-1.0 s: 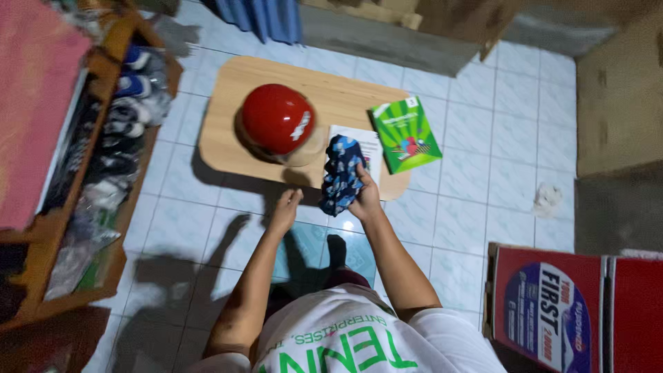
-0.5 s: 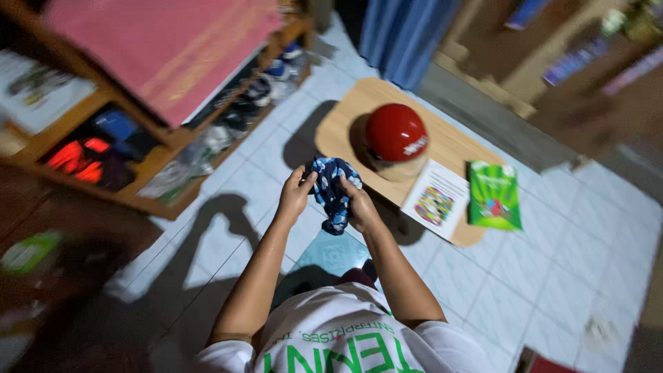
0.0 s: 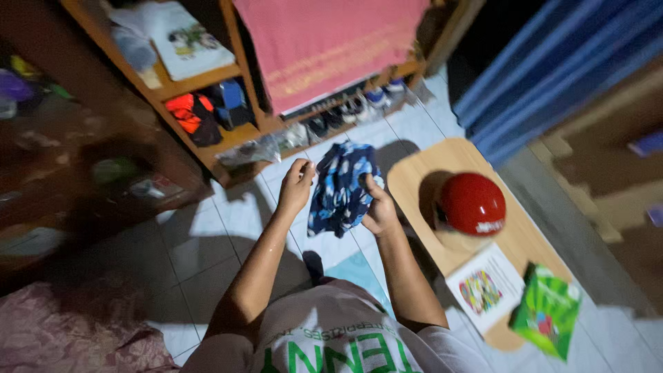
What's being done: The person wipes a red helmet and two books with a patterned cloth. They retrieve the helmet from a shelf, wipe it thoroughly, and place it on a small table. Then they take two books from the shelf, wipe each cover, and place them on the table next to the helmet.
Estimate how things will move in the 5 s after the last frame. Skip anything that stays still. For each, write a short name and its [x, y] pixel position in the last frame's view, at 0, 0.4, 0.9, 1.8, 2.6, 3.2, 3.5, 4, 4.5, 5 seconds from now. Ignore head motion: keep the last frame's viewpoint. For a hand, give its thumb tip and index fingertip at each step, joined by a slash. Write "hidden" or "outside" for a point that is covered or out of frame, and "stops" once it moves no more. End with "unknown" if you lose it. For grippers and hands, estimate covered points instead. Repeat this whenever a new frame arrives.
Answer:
blue patterned cloth: [343, 188] [318, 146] [258, 102] [224, 90] [222, 78] [142, 72] [161, 55] [151, 73] [147, 72] [181, 89]
white book with cartoon children on the cover: [187, 40] [187, 40] [187, 40] [199, 54] [183, 48] [177, 51] [171, 92] [171, 103] [168, 103] [164, 86]
left hand: [312, 166]/[312, 168] [273, 154]/[272, 151] [206, 113]/[203, 111] [178, 70]/[182, 76] [165, 54]/[161, 57] [110, 65]/[114, 59] [109, 69]/[117, 72] stops
right hand: [370, 175]/[348, 174] [345, 127]/[325, 123] [282, 82]/[265, 78] [240, 69]/[224, 73] [238, 59]/[224, 64] [143, 86]/[151, 61] [146, 46]/[178, 36] [142, 47]/[178, 34] [141, 47]/[172, 34] [178, 69]/[189, 65]

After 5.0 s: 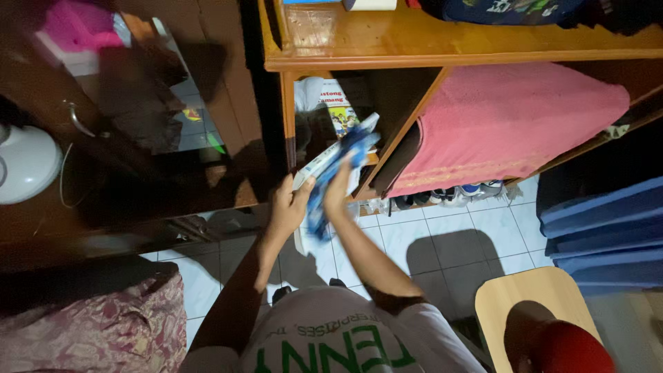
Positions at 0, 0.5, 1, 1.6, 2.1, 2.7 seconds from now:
blue patterned cloth: [337, 176] [339, 180] [346, 196] [337, 239] [386, 287] [335, 347]
white book with cartoon children on the cover: [328, 176] [334, 165] [336, 166] [333, 184] [359, 206] [287, 266]
left hand: [311, 180]/[309, 179] [308, 183]/[307, 181] [298, 192]/[294, 193] [261, 208]/[267, 191] [337, 269]/[306, 220] [274, 281]/[285, 263]
right hand: [346, 163]/[348, 152] [350, 167]/[346, 157] [364, 177]/[356, 172] [350, 213]/[337, 203] [369, 275]/[380, 277] [353, 336]/[356, 308]

